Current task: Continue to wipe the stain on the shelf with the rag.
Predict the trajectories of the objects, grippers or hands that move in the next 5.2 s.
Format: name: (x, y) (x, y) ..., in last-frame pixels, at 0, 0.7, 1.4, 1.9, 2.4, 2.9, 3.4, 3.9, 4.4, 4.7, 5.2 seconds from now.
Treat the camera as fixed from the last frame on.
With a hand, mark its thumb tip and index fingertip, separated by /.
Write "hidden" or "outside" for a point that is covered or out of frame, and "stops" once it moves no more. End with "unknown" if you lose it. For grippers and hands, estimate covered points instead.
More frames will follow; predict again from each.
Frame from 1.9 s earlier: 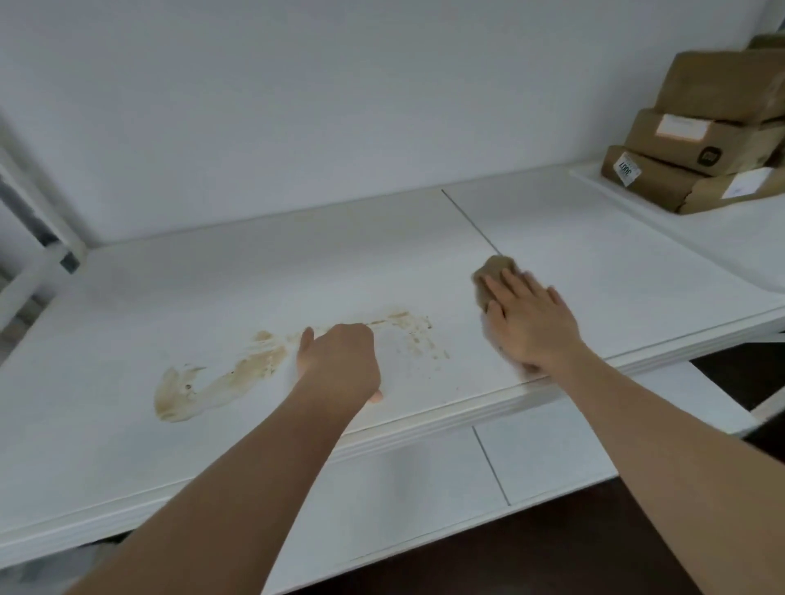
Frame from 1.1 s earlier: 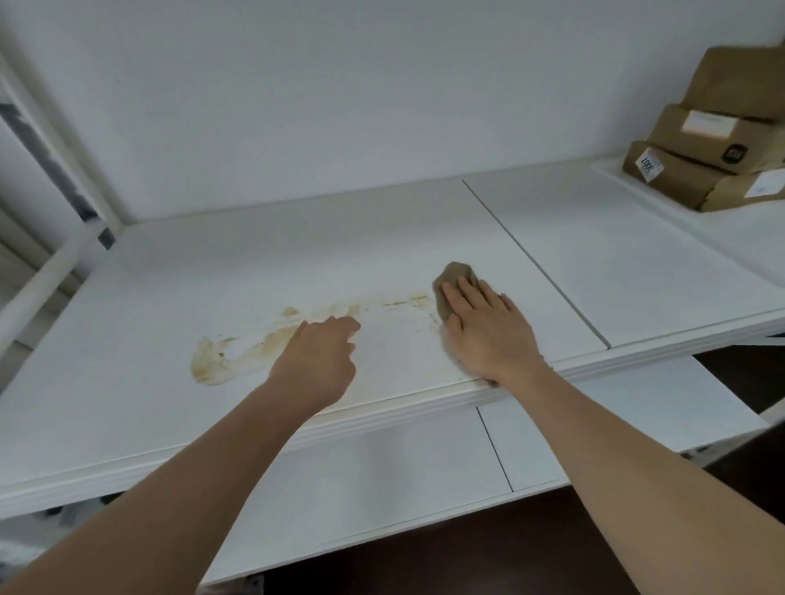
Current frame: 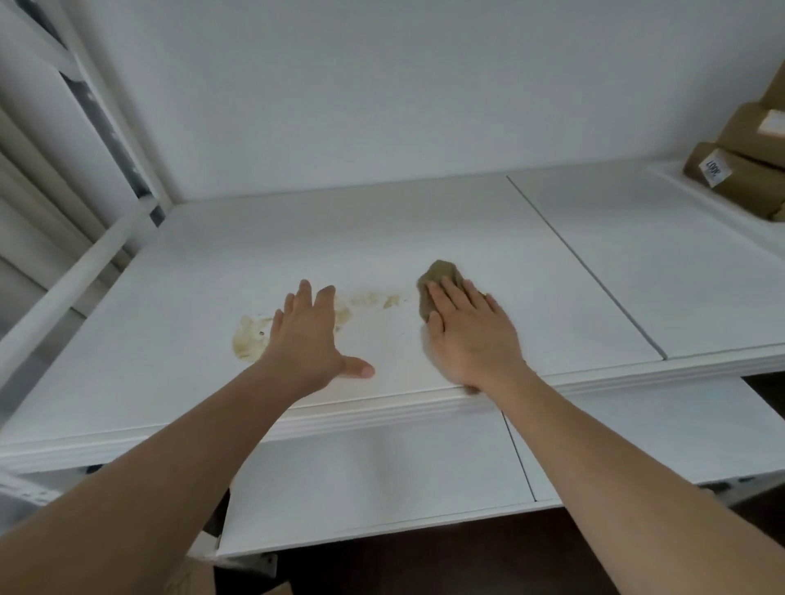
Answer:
brown rag: (442, 287) (441, 293) (472, 274) (478, 268) (417, 277) (379, 295) (374, 305) (370, 306) (371, 289) (431, 269) (371, 271)
left hand: (374, 368)/(332, 282) (297, 390)/(254, 280) (276, 397)/(225, 300) (274, 402)/(207, 321) (275, 398)/(219, 338) (274, 396)/(220, 336) (288, 376)/(250, 335) (271, 386)/(214, 332) (244, 392)/(175, 344) (244, 394)/(184, 356) (244, 395)/(156, 327)
right hand: (434, 308)/(434, 275) (451, 311)/(433, 282) (459, 291)/(468, 264) (468, 283)/(474, 256) (415, 293)/(411, 265) (381, 317)/(377, 284) (373, 333)/(370, 296) (342, 339)/(368, 297) (355, 313)/(369, 277) (423, 288)/(431, 259) (373, 287)/(364, 260)

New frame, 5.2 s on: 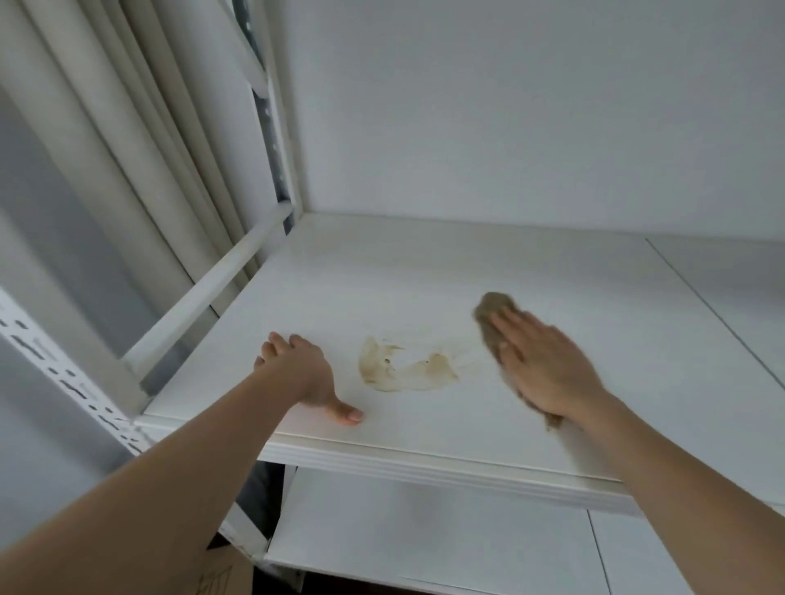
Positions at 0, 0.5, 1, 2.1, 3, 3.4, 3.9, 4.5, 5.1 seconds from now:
brown rag: (499, 320) (454, 329) (442, 337) (420, 342) (407, 321) (429, 309) (413, 309) (403, 308) (364, 306)
left hand: (358, 421)/(285, 331) (358, 419)/(291, 333) (358, 420)/(301, 359) (308, 427)/(264, 352) (311, 422)/(266, 368) (307, 427)/(266, 379) (300, 413)/(259, 340) (283, 376)/(261, 344) (255, 361)/(225, 327)
right hand: (502, 338)/(491, 306) (465, 343)/(447, 315) (453, 356)/(435, 324) (411, 376)/(416, 334) (398, 341)/(403, 306) (420, 326)/(423, 296) (411, 323)/(407, 295) (399, 325)/(398, 297) (351, 326)/(355, 297)

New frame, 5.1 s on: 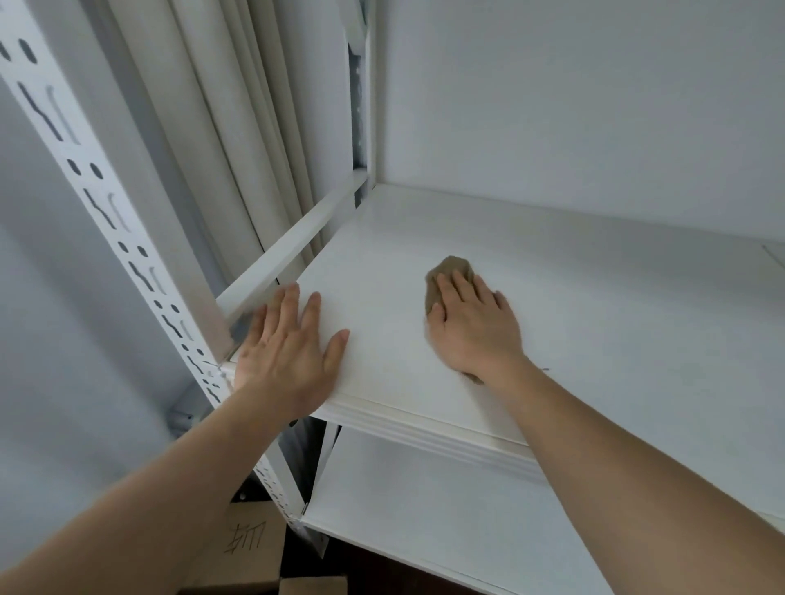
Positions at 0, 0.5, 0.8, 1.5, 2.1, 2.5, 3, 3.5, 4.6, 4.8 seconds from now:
brown rag: (450, 282) (406, 265) (358, 283) (313, 329) (511, 318) (663, 326) (697, 366) (525, 403) (548, 386) (544, 389)
left hand: (342, 324)/(310, 286) (314, 299)/(298, 293) (295, 286)/(300, 311) (285, 291)/(296, 289) (446, 299)/(448, 306) (506, 332)/(508, 338) (530, 339)/(525, 339) (488, 378)/(504, 374) (615, 272)/(609, 296) (594, 281)/(581, 298)
right hand: (437, 301)/(439, 271) (395, 283)/(397, 255) (368, 303)/(356, 273) (313, 360)/(291, 323) (509, 339)/(499, 303) (653, 338)/(650, 309) (689, 385)/(693, 349) (549, 419)/(513, 393) (560, 360)/(549, 322) (583, 364)/(586, 365)

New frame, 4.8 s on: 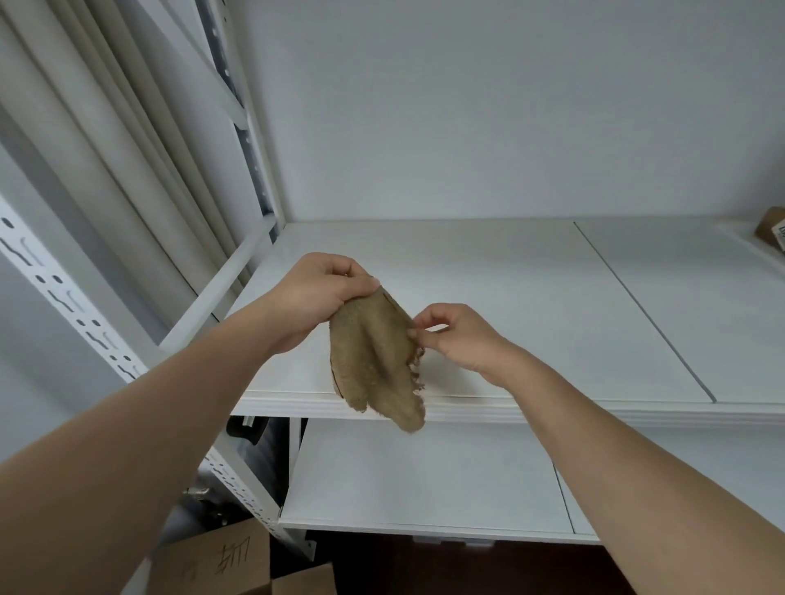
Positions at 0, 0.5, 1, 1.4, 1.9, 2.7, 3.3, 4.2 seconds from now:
brown rag: (377, 353) (423, 275) (433, 360) (444, 359) (436, 341) (384, 301) (361, 261) (469, 236)
left hand: (379, 286)/(377, 296) (363, 263)/(363, 263) (395, 335)/(391, 345) (411, 332)/(422, 321) (427, 332)/(422, 305) (376, 293)/(372, 273) (357, 259)/(352, 241) (467, 232)/(456, 218)
right hand: (408, 333)/(409, 334) (495, 270)/(485, 265) (474, 336)/(475, 344) (484, 332)/(485, 336) (444, 337)/(427, 309) (385, 292)/(374, 274) (365, 256)/(355, 243) (472, 233)/(459, 222)

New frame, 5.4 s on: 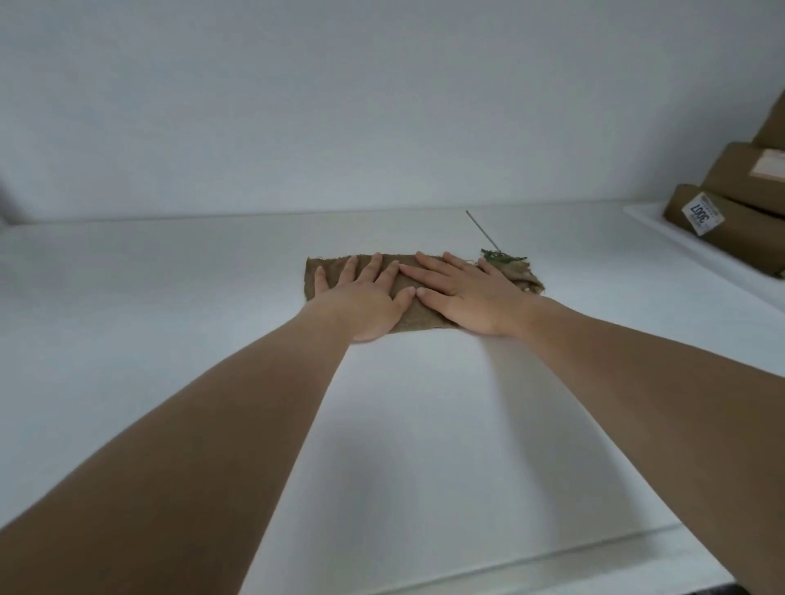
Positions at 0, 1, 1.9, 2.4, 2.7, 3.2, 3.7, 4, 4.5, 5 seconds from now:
brown rag: (415, 292) (411, 491) outside outside outside outside (147, 309) (170, 308) (170, 403) outside
left hand: (410, 285)/(396, 257) (409, 491)/(391, 404) outside outside outside outside (89, 325)/(95, 297) (122, 330)/(124, 296) (97, 456)/(111, 383) outside
right hand: (419, 287)/(401, 261) (421, 494)/(395, 419) outside outside outside (6, 366)/(17, 334) (178, 299)/(185, 275) (202, 303)/(209, 277) (212, 410)/(216, 353) outside

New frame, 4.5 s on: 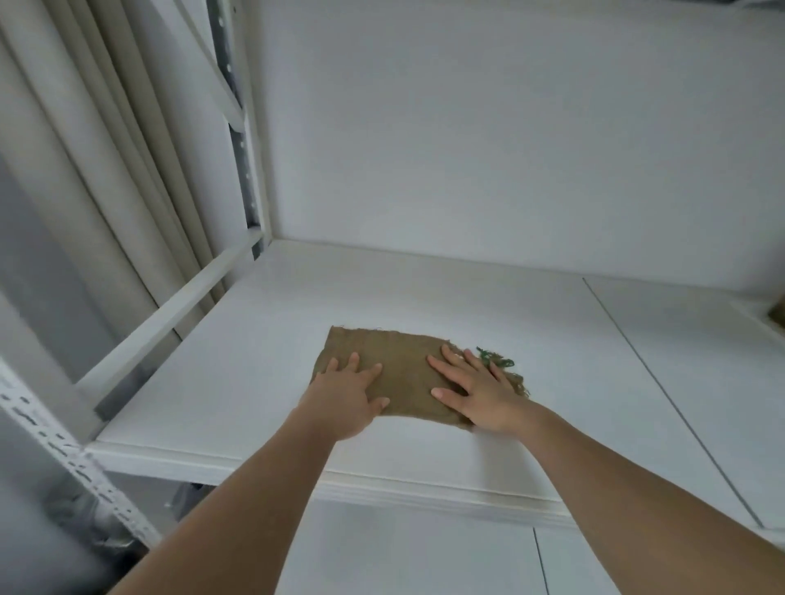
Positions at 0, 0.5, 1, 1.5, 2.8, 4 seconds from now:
brown rag: (411, 377) (435, 467) (614, 508) outside outside outside
left hand: (388, 395)/(380, 357) (384, 472)/(385, 471) (562, 429)/(583, 442) outside outside outside
right hand: (433, 386)/(427, 353) (471, 493)/(456, 473) (639, 489)/(627, 475) outside outside outside

